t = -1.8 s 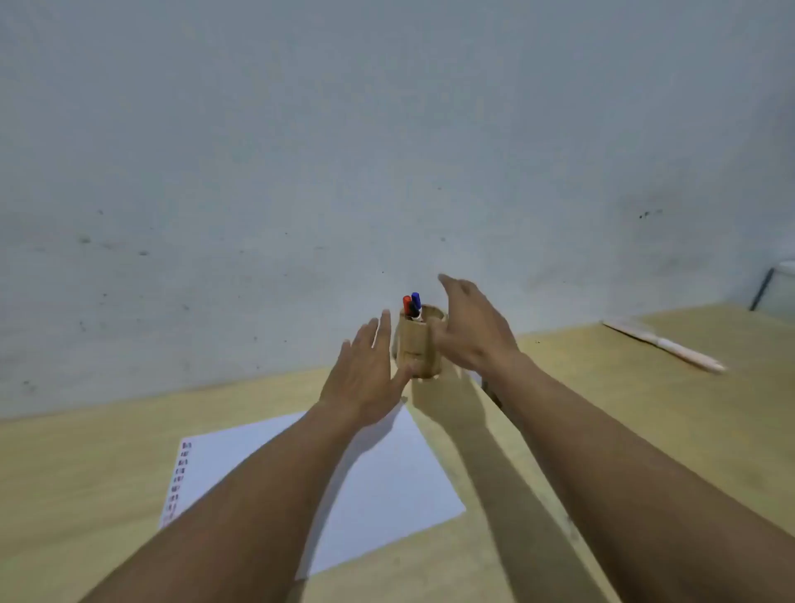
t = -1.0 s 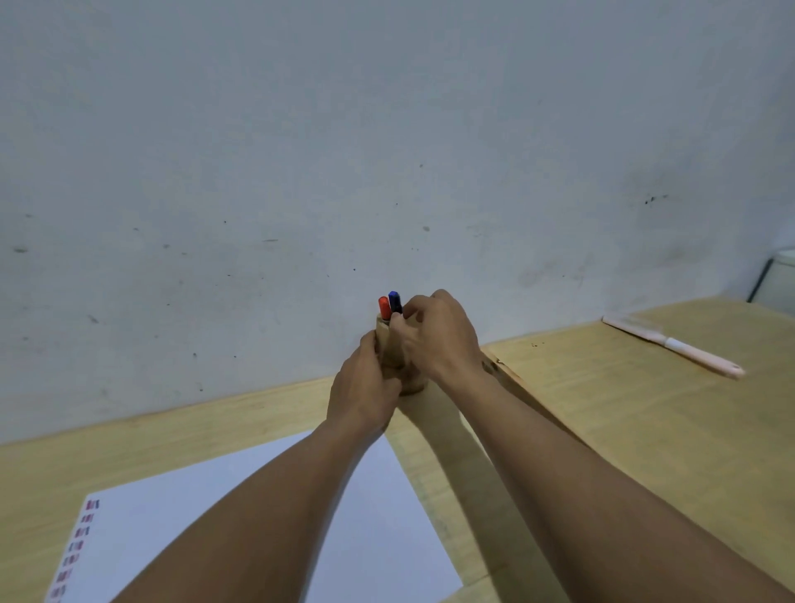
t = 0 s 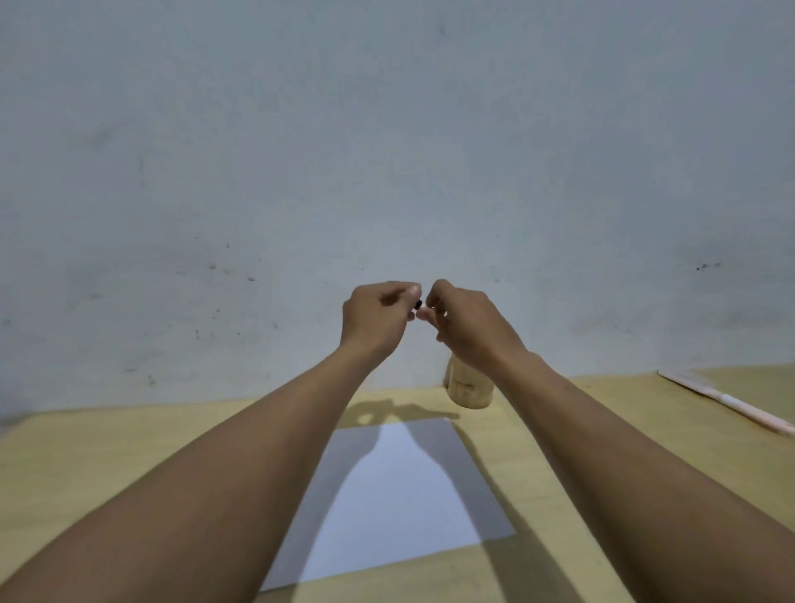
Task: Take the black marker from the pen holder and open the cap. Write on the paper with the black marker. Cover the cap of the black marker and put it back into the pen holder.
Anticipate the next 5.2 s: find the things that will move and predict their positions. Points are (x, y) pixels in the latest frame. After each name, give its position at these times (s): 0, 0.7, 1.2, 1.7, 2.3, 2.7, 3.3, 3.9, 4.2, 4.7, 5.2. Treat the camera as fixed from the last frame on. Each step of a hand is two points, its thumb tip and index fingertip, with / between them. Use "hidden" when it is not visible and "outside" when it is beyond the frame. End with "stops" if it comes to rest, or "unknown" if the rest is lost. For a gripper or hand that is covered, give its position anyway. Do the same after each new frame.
black marker: (429, 311) (372, 313) (324, 345) (304, 386) (285, 461) (282, 463) (305, 444) (336, 403) (344, 387) (345, 380) (352, 381)
black marker cap: (417, 303) (317, 314) (226, 403) (227, 450) (222, 460) (222, 460) (241, 439) (259, 418) (282, 401) (294, 391) (303, 377)
left hand: (413, 288)/(425, 294) (311, 303)/(319, 313) (229, 391)/(225, 403) (232, 459)/(227, 438) (216, 500)/(222, 465) (216, 499)/(222, 464) (214, 455)/(206, 431) (246, 412)/(255, 411) (269, 401)/(276, 399) (281, 387)/(290, 383) (289, 374)/(300, 369)
right hand: (423, 304)/(435, 310) (339, 301)/(333, 316) (294, 345)/(284, 354) (273, 394)/(265, 398) (261, 480)/(270, 503) (261, 485)/(270, 504) (270, 461)/(281, 479) (310, 400)/(309, 410) (317, 383)/(318, 391) (327, 375)/(322, 388) (342, 374)/(347, 378)

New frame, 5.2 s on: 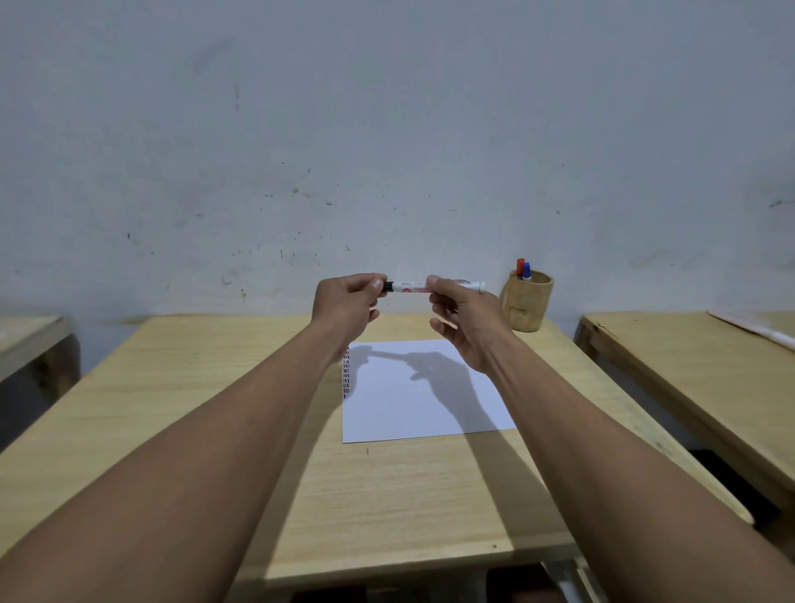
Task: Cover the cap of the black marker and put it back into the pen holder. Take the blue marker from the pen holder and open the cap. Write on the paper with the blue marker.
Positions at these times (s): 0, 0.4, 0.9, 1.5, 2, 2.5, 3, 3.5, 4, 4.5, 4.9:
black marker: (434, 287) (462, 299) (563, 241) (533, 278) (528, 273) stops
black marker cap: (386, 286) (443, 255) (588, 209) (534, 260) (527, 257) stops
blue marker: (525, 279) (525, 279) (525, 279) (525, 279) (527, 278) (548, 237) (501, 263) (445, 233) (438, 246) (400, 299) (390, 331)
blue marker cap: (527, 270) (527, 270) (527, 270) (527, 270) (527, 267) (566, 200) (468, 233) (399, 239) (375, 251) (347, 310) (327, 351)
left hand: (377, 282)/(385, 279) (437, 246)/(446, 245) (526, 300)/(488, 272) (546, 297)/(525, 285) (533, 305)/(520, 285) (518, 290)/(497, 272) (458, 214)/(465, 229) (395, 230)/(402, 236) (373, 239)/(376, 258) (310, 354)/(306, 359) (325, 361)/(312, 369)
right hand: (426, 281)/(428, 286) (459, 297)/(459, 298) (570, 230)/(569, 226) (546, 269)/(545, 257) (523, 273)/(525, 276) (560, 206)/(559, 210) (475, 238)/(475, 249) (473, 205)/(441, 228) (405, 246)/(402, 247) (372, 307)/(368, 309) (361, 341)/(365, 355)

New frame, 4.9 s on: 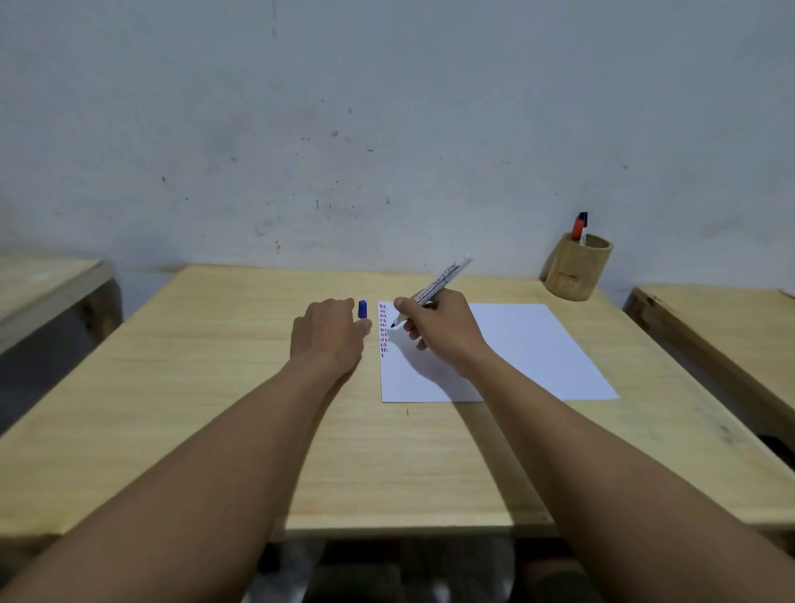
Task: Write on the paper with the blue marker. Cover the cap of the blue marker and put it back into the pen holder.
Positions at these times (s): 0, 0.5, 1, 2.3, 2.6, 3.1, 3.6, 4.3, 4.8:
blue marker: (432, 291) (418, 314) (416, 315) (493, 247) (504, 242) (526, 238) (566, 245) (618, 209) (592, 237)
blue marker cap: (363, 308) (362, 309) (362, 309) (427, 256) (450, 245) (473, 229) (535, 210) (642, 169) (595, 218)
left hand: (361, 319)/(347, 326) (357, 340)/(351, 315) (356, 340)/(351, 314) (421, 250)/(427, 250) (443, 240)/(449, 240) (467, 221)/(465, 220) (529, 201)/(532, 193) (594, 282)/(557, 251) (591, 281)/(572, 261)
right hand: (401, 299)/(404, 314) (388, 330)/(400, 345) (384, 334)/(400, 347) (478, 247)/(464, 251) (485, 237)/(482, 244) (525, 228)/(516, 235) (570, 242)/(565, 247) (617, 206)/(622, 202) (593, 231)/(603, 232)

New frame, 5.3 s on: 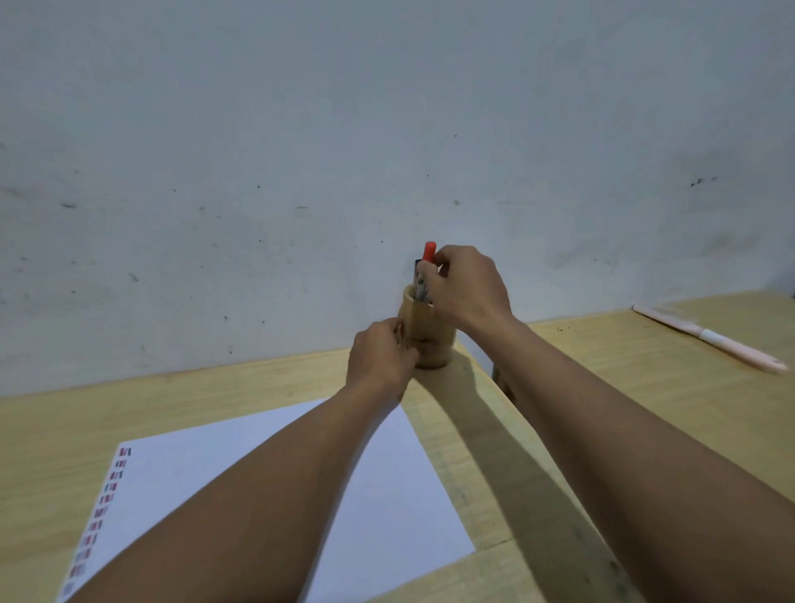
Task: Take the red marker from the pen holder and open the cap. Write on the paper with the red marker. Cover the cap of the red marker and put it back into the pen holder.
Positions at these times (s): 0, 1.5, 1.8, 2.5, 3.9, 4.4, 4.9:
red marker: (424, 283) (243, 307) (212, 320) (160, 423) (153, 463) (175, 439) (225, 362)
red marker cap: (430, 251) (141, 306) (95, 332) (54, 468) (39, 489) (35, 485) (108, 391)
left hand: (416, 351)/(414, 341) (129, 303)/(146, 298) (82, 323)/(104, 341) (48, 477)/(57, 451) outside/(9, 500) (33, 476)/(57, 467) (96, 377)/(117, 376)
right hand: (424, 259)/(426, 275) (187, 300)/(186, 298) (149, 323)/(143, 327) (98, 460)/(95, 473) (92, 508)/(130, 535) (141, 451)/(126, 478) (199, 352)/(193, 366)

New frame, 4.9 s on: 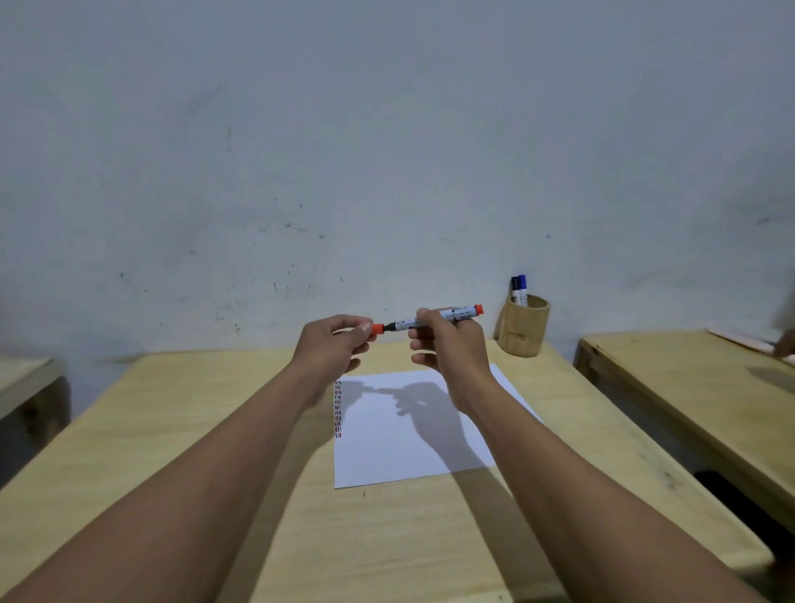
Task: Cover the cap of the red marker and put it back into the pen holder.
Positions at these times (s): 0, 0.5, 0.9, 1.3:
red marker: (435, 318) (440, 326) (456, 340) (525, 290)
red marker cap: (375, 329) (396, 321) (424, 308) (510, 254)
left hand: (367, 323)/(375, 324) (389, 315)/(397, 314) (418, 296)/(424, 289) (470, 299)/(465, 288)
right hand: (420, 313)/(413, 322) (443, 314)/(431, 322) (448, 338)/(446, 342) (522, 290)/(521, 292)

